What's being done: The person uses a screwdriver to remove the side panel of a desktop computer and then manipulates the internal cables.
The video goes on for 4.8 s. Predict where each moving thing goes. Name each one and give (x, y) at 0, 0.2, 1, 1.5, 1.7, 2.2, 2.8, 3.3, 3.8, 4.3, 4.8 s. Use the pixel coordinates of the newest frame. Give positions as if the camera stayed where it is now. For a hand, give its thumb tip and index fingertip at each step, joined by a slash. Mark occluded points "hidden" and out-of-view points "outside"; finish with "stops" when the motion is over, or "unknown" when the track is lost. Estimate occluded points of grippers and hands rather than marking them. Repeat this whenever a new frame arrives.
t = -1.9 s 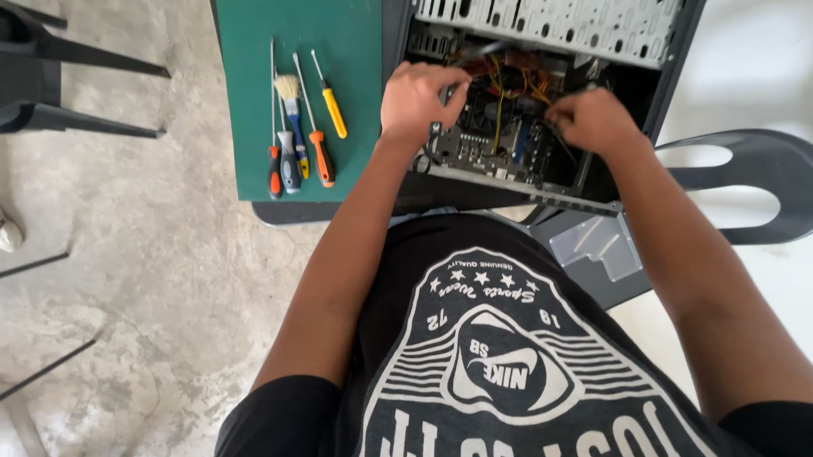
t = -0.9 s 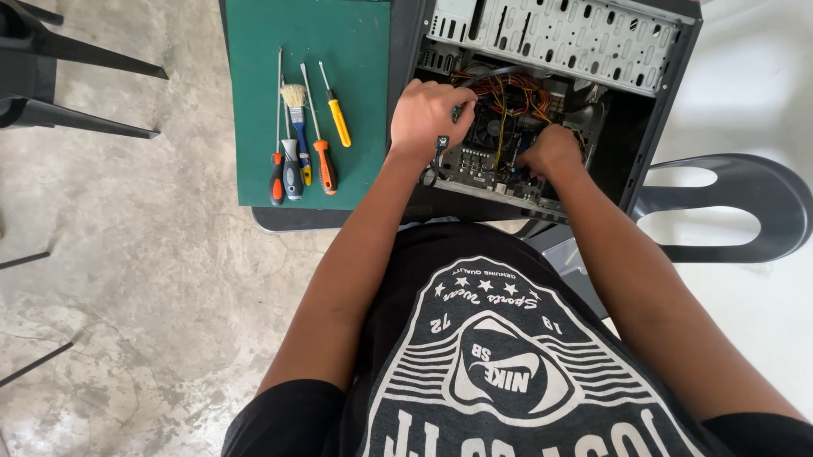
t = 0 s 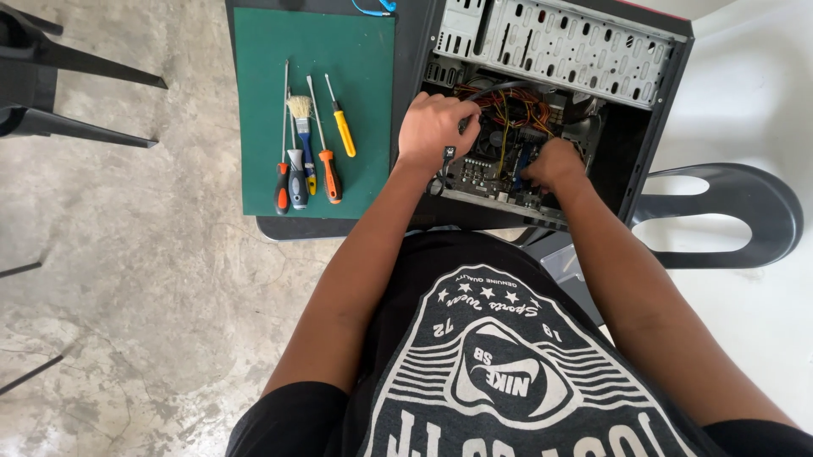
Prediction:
right hand: (521, 177)/(535, 183) (524, 179)/(539, 183) (528, 168)/(538, 178) (536, 166)/(539, 170) (539, 172)/(531, 173) (539, 175)/(530, 175) (522, 178)/(542, 180) stops

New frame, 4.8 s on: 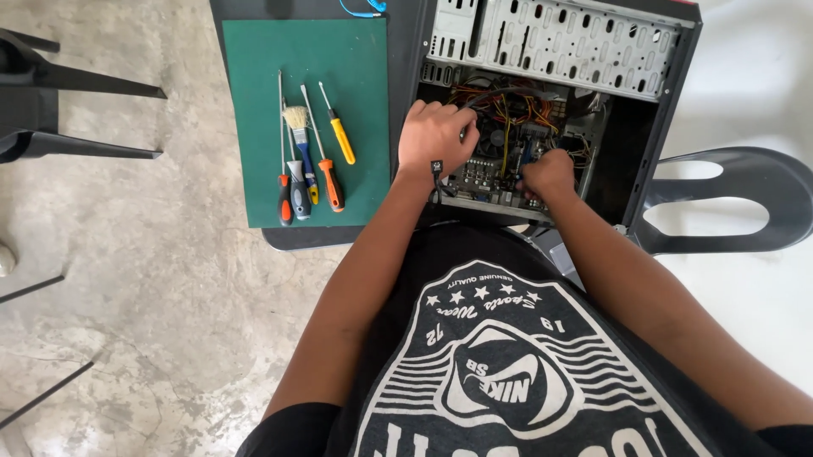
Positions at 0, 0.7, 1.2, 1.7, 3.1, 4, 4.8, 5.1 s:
right hand: (523, 171)/(525, 183) (541, 162)/(539, 171) (534, 176)/(543, 166) (537, 169)/(528, 181) (525, 168)/(524, 176) (515, 161)/(513, 158) (554, 162)/(552, 166) (539, 167)/(542, 159)

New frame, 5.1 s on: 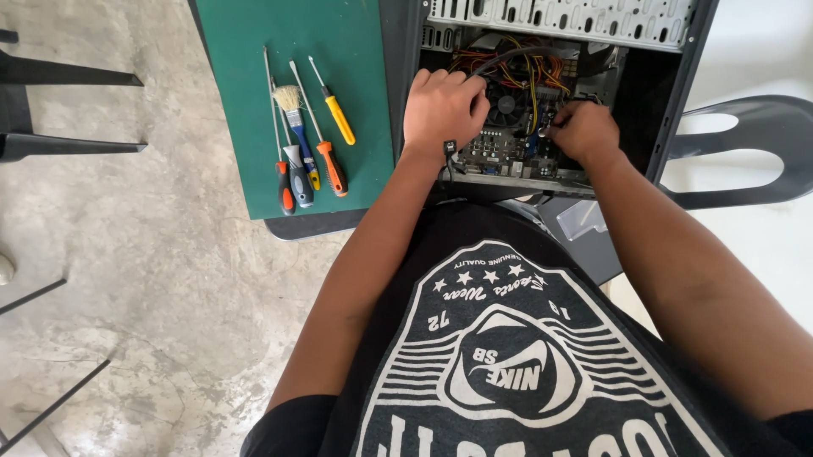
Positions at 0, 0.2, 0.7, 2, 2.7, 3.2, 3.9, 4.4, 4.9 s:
silver coin cell battery: (542, 131) hidden hidden (354, 41) stops
bundle of multicolored power cables: (511, 66) (514, 66) (515, 67) hidden (517, 57) (517, 57) (509, 69) (534, 60) (525, 61)
black SATA data cable: (450, 160) (452, 160) hidden (473, 183) hidden hidden hidden hidden hidden
left hand: (481, 89)/(479, 94) (482, 90)/(480, 94) (481, 89)/(478, 93) (479, 96)/(477, 101) outside (423, 13)/outside (409, 134)/(416, 113) (514, 108)/(503, 50) (506, 89)/(483, 65)
right hand: (552, 133)/(556, 124) (540, 137)/(546, 123) (546, 134)/(549, 134) (336, 19)/(327, 19) (631, 186)/(624, 176) (664, 196)/(659, 189) (544, 99)/(545, 113) (576, 50)/(572, 46) (546, 120)/(575, 70)

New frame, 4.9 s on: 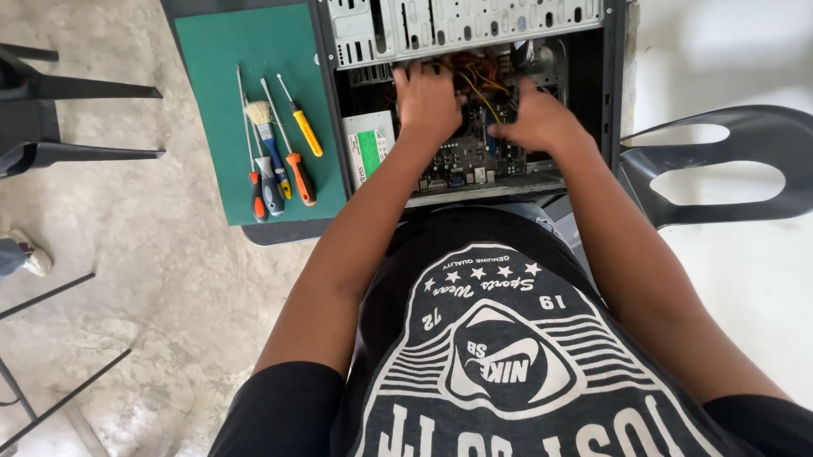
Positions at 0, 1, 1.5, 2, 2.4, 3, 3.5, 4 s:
bundle of multicolored power cables: (475, 74) (312, 84) (321, 70) (312, 67) (322, 65) (317, 92) (406, 72) (406, 72)
left hand: (464, 100)/(442, 77) (311, 80)/(312, 72) (303, 78)/(301, 66) (292, 75)/(303, 68) (310, 75)/(303, 59) (325, 97)/(307, 78) (299, 153)/(272, 147) (292, 173)/(265, 174)
right hand: (488, 133)/(522, 82) (306, 79)/(341, 103) (428, 118)/(415, 116) (430, 103)/(416, 100) (431, 112)/(424, 110) (429, 140)/(437, 131) (468, 150)/(459, 132) (472, 156)/(469, 148)

